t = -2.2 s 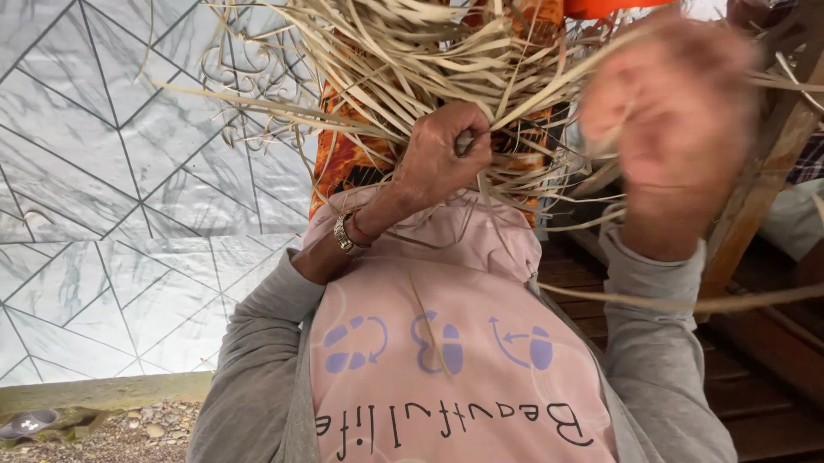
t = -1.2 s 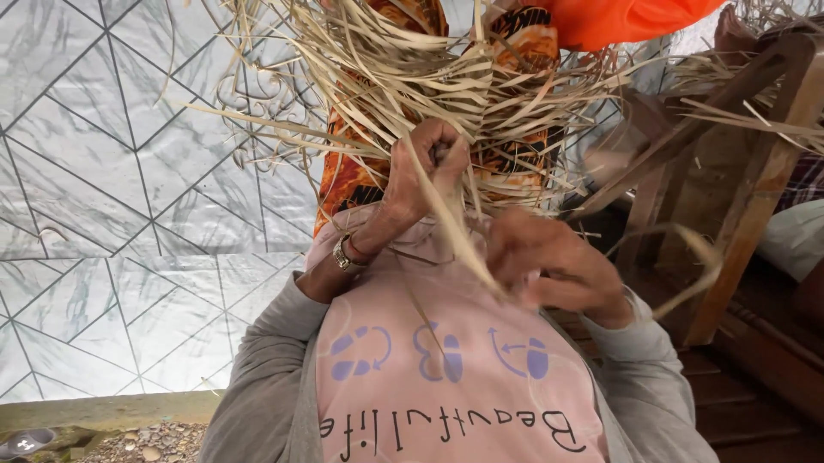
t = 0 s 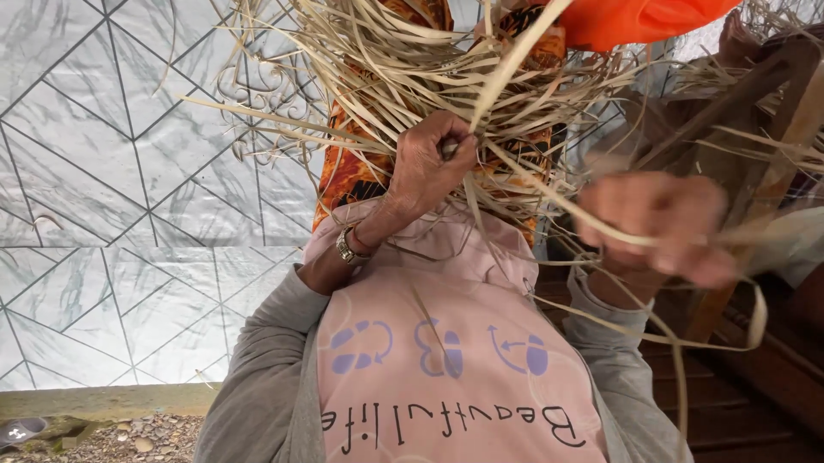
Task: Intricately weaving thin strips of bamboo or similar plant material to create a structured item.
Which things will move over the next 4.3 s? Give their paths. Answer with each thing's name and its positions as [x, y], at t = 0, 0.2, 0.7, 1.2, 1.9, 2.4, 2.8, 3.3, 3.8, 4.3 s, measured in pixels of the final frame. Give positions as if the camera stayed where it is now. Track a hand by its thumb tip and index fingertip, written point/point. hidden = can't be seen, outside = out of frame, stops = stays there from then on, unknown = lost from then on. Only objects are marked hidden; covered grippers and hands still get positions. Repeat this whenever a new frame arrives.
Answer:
partly woven bundle of pale plant strips: [463, 105] [469, 105] [458, 101] [464, 106] [463, 105] [447, 105] [452, 101] stops
left hand: [470, 137]/[469, 143] [488, 143]/[472, 140] [414, 104]/[403, 99] [459, 120]/[450, 136] [437, 139]/[445, 152] [435, 135]/[439, 143] [427, 128]/[434, 138] [434, 136]/[448, 139] [442, 126]/[445, 131] [422, 130]/[438, 130]
right hand: [633, 240]/[606, 231] [565, 211]/[563, 184] [468, 138]/[472, 126] [561, 154]/[566, 114] [465, 152]/[458, 160] [451, 147]/[444, 149] [524, 156]/[514, 141] [449, 142]/[447, 137] [459, 150]/[461, 142] [459, 162]/[453, 164]

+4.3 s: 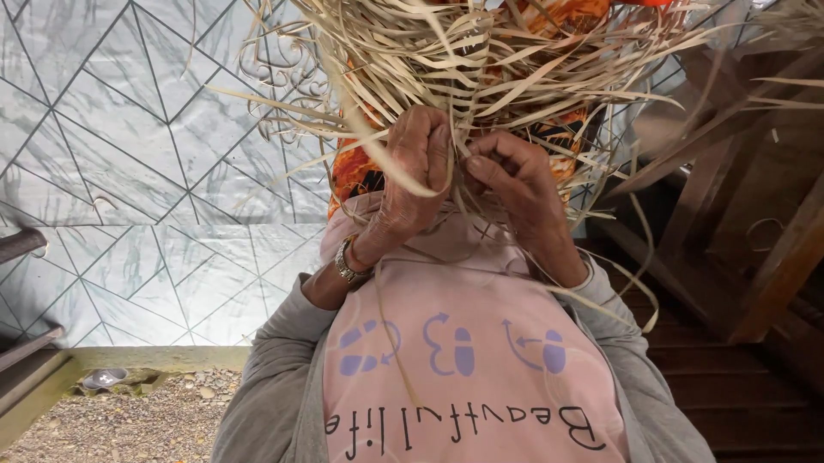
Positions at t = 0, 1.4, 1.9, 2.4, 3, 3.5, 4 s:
partly woven bundle of pale plant strips: [463, 90] [479, 78] [494, 9] [458, 38] [423, 35] [418, 46] [411, 79]
left hand: [427, 127]/[446, 124] [464, 111]/[471, 121] [464, 35]/[452, 56] [445, 65]/[441, 79] [446, 76]/[435, 71] [438, 81]/[436, 96] [447, 119]/[409, 123]
right hand: [468, 162]/[463, 162] [477, 153]/[473, 148] [562, 201]/[547, 193] outside [437, 80]/[428, 50] [430, 109]/[453, 110] [515, 116]/[494, 120]

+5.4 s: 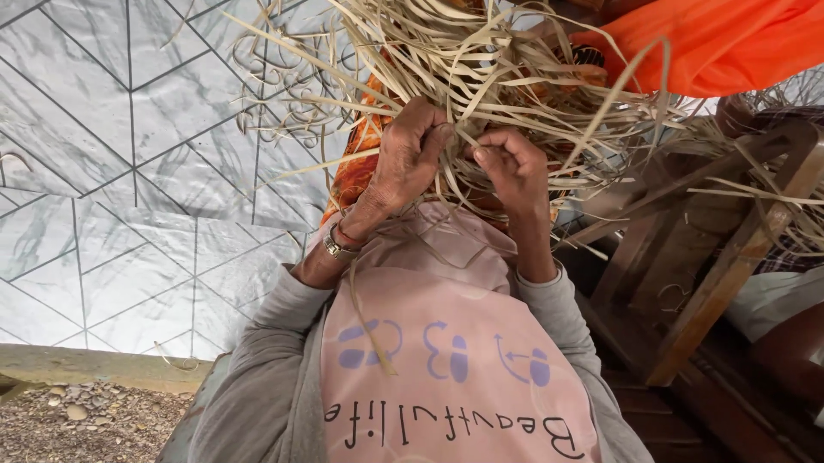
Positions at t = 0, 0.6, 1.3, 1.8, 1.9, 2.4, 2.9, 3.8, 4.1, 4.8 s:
partly woven bundle of pale plant strips: [463, 100] [465, 100] [475, 98] [500, 95] [526, 96] [503, 92] [506, 99] [503, 85] [508, 78] [500, 74]
left hand: [447, 120]/[444, 136] [447, 122]/[465, 129] [455, 119]/[467, 126] [505, 138]/[505, 139] [526, 148]/[533, 137] [494, 130]/[498, 130] [492, 121]/[493, 130] [500, 120]/[503, 117] [499, 116]/[501, 121] [448, 85]/[452, 81]
right hand: [480, 147]/[475, 142] [467, 136]/[467, 132] [481, 149]/[478, 150] [513, 158]/[509, 159] [542, 152]/[535, 147] [519, 116]/[522, 101] [508, 152]/[510, 155] [509, 126]/[511, 110] [511, 131]/[522, 132] [597, 112]/[527, 117]

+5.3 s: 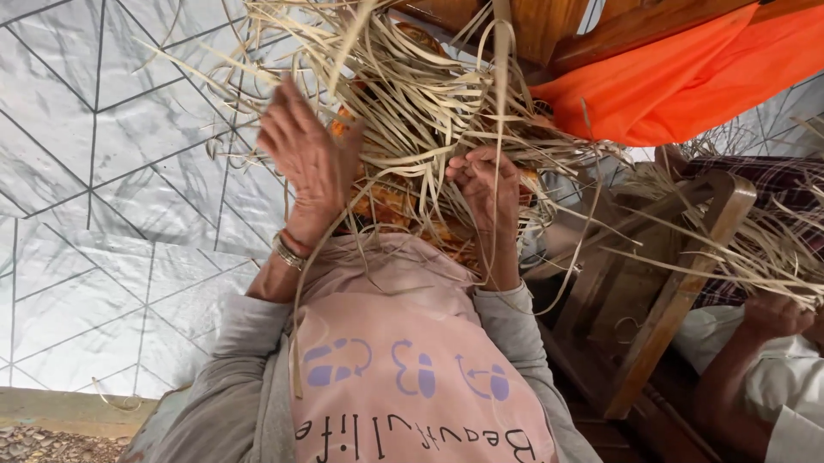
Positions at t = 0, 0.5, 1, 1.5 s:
partly woven bundle of pale plant strips: [445, 131] [452, 125] [450, 133] [458, 114]
left hand: [368, 114]/[286, 80] [445, 134]/[444, 127] [371, 109]/[350, 64] [460, 134]/[450, 141]
right hand: [473, 161]/[471, 155] [466, 162]/[468, 146] [554, 229]/[504, 185] [484, 140]/[479, 129]

